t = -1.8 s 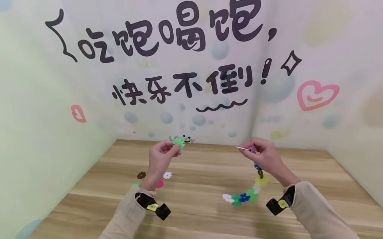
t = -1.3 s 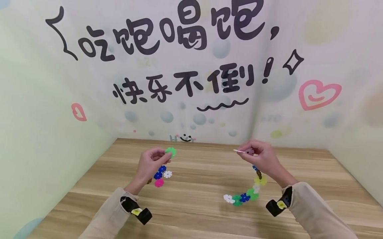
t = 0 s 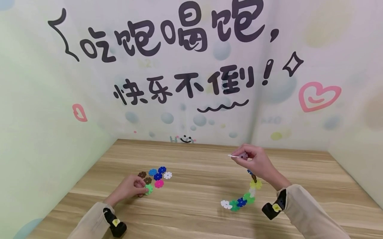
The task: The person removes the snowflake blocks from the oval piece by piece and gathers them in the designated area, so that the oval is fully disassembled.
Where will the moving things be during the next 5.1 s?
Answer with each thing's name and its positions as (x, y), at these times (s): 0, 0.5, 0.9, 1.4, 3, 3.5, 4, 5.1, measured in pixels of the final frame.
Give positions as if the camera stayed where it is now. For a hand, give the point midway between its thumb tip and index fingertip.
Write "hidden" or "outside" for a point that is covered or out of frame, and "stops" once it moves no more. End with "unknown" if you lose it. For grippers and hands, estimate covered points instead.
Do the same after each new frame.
chain of interlocked snowflake blocks: (241, 202) (241, 203) (239, 204) (235, 207) (228, 202) (234, 195) stops
white snowflake block: (235, 156) (234, 156) (231, 158) (225, 160) (215, 160) (194, 149) (181, 154) (168, 183)
white snowflake block: (244, 155) (243, 156) (241, 156) (234, 158) (224, 159) (240, 151) (237, 153) (233, 156)
light blue snowflake block: (250, 171) (249, 171) (247, 172) (241, 174) (236, 170) (250, 164) (247, 166) (244, 168)
brown snowflake block: (254, 177) (253, 177) (251, 178) (246, 180) (239, 178) (251, 173) (249, 175) (245, 177)
yellow snowflake block: (256, 185) (255, 185) (253, 185) (248, 186) (241, 184) (252, 181) (250, 180) (247, 182)
left hand: (148, 189) (146, 190) (156, 178) (195, 164) (213, 159) (196, 151) (180, 155) (167, 181)
right hand: (233, 159) (232, 159) (230, 159) (224, 162) (222, 159) (236, 153) (235, 154) (232, 158)

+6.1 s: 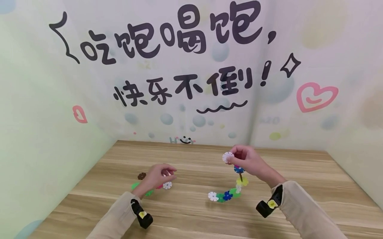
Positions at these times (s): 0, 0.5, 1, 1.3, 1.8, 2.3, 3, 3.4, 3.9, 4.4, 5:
chain of interlocked snowflake blocks: (227, 196) (223, 197) (224, 198) (228, 192) (232, 185) (239, 189) (255, 188) (253, 191) (252, 192) stops
white snowflake block: (228, 158) (223, 161) (222, 162) (220, 159) (212, 149) (215, 153) (194, 145) (181, 156) (173, 173) (176, 179) (176, 180)
pink snowflake block: hidden (231, 170) (230, 171) (227, 164) (220, 152) (224, 154) (244, 149) (239, 153) (237, 155) (235, 155) (234, 155)
light blue snowflake block: (239, 169) (234, 171) (233, 173) (231, 168) (229, 152) (232, 154) (252, 150) (247, 153) (245, 155) stops
yellow snowflake block: (242, 182) (237, 183) (237, 184) (238, 176) (237, 168) (245, 168) (257, 166) (253, 169) (252, 171) stops
left hand: (177, 174) (209, 167) (217, 162) (215, 158) (208, 150) (212, 155) (194, 149) (180, 158) (172, 173) (175, 179) (174, 178)
right hand: (227, 159) (221, 163) (220, 164) (220, 159) (221, 153) (222, 156) (241, 152) (236, 156) (235, 157) stops

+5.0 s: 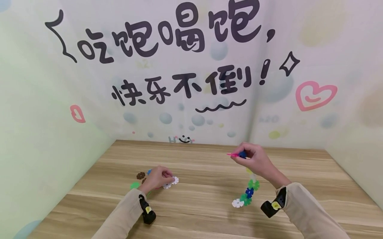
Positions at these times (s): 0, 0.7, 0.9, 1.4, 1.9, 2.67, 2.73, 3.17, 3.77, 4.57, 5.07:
chain of interlocked snowflake blocks: (249, 193) (247, 194) (247, 194) (244, 195) (237, 198) (234, 193) (234, 194) (236, 194) (255, 190) (250, 194) (251, 195)
pink snowflake block: (233, 155) (230, 157) (230, 157) (227, 159) (217, 162) (209, 160) (209, 160) (211, 164) (171, 154) (133, 174) (131, 177)
light blue snowflake block: (242, 155) (239, 156) (239, 156) (236, 157) (227, 160) (220, 158) (220, 159) (221, 160) (242, 157) (238, 162) (238, 162)
yellow snowflake block: (249, 171) (246, 172) (246, 172) (243, 173) (238, 172) (231, 171) (231, 172) (240, 170) (254, 168) (249, 174) (249, 175)
left hand: (173, 177) (174, 179) (174, 180) (184, 172) (209, 163) (207, 160) (208, 161) (212, 163) (172, 156) (133, 173) (131, 176)
right hand: (232, 158) (229, 159) (229, 159) (226, 161) (217, 165) (218, 159) (218, 160) (218, 163) (241, 158) (237, 163) (237, 164)

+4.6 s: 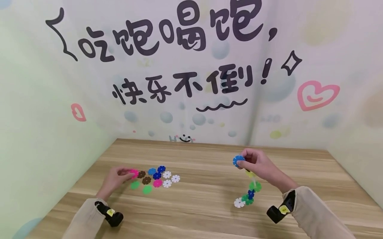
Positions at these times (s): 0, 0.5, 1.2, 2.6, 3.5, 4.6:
chain of interlocked snowflake blocks: (251, 194) (251, 194) (248, 194) (234, 188) (245, 182) (261, 182)
light blue snowflake block: (239, 161) (239, 162) (237, 163) (219, 162) (212, 161) (169, 148)
brown snowflake block: hidden hidden hidden hidden (222, 161) (243, 157)
yellow snowflake block: (250, 174) (250, 174) (248, 174) hidden (230, 160) (254, 158)
left hand: (133, 172) (131, 175) (132, 169) (214, 164) (211, 160) (169, 149)
right hand: (238, 163) (238, 163) (235, 164) (218, 162) (220, 162) (240, 161)

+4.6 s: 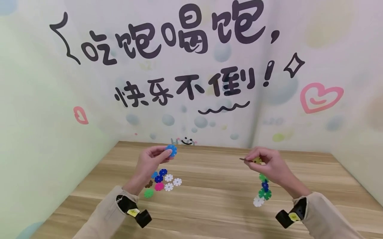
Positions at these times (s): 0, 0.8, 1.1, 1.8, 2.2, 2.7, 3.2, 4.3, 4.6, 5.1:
chain of interlocked snowflake blocks: (264, 186) (265, 192) (263, 192) (257, 192) (249, 194) (247, 196) (242, 189) (267, 190) (262, 191) (261, 193)
light blue snowflake block: (171, 151) (177, 169) (179, 172) stops
brown snowflake block: (246, 160) (245, 166) (243, 165) (236, 167) (231, 168) (225, 171) (219, 167) (184, 157) (179, 164) (172, 168)
yellow snowflake block: (257, 161) (255, 166) (253, 165) (247, 166) (240, 167) (234, 169) (228, 165) (252, 165) (248, 167) (246, 171)
left hand: (171, 151) (177, 167) (178, 169) (184, 164) (207, 163) (222, 171) (215, 167) (189, 159) (179, 165) (172, 165)
right hand: (243, 164) (244, 168) (242, 168) (235, 169) (230, 169) (225, 172) (227, 166) (248, 165) (247, 168) (244, 172)

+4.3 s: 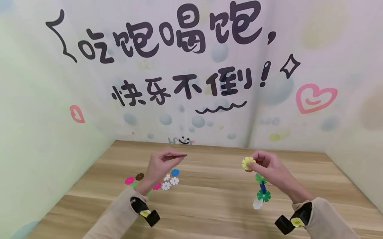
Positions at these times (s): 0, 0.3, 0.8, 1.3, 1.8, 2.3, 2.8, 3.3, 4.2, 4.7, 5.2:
chain of interlocked snowflake blocks: (263, 188) (258, 189) (257, 192) (257, 192) (254, 191) (250, 191) (240, 189) (240, 189) (242, 186) (269, 181) (266, 186)
brown snowflake block: (181, 155) (177, 163) (170, 167) (168, 165) (170, 167) stops
yellow snowflake block: (248, 164) (245, 166) (243, 170) (242, 171) (239, 171) (235, 171) (225, 173) (221, 172) (215, 170) (175, 160) (174, 181)
left hand: (186, 158) (177, 164) (170, 164) (168, 163) (169, 165) (178, 159) (213, 172) (216, 175) (215, 170) (175, 160) (173, 182)
right hand: (245, 163) (243, 167) (241, 171) (240, 172) unknown

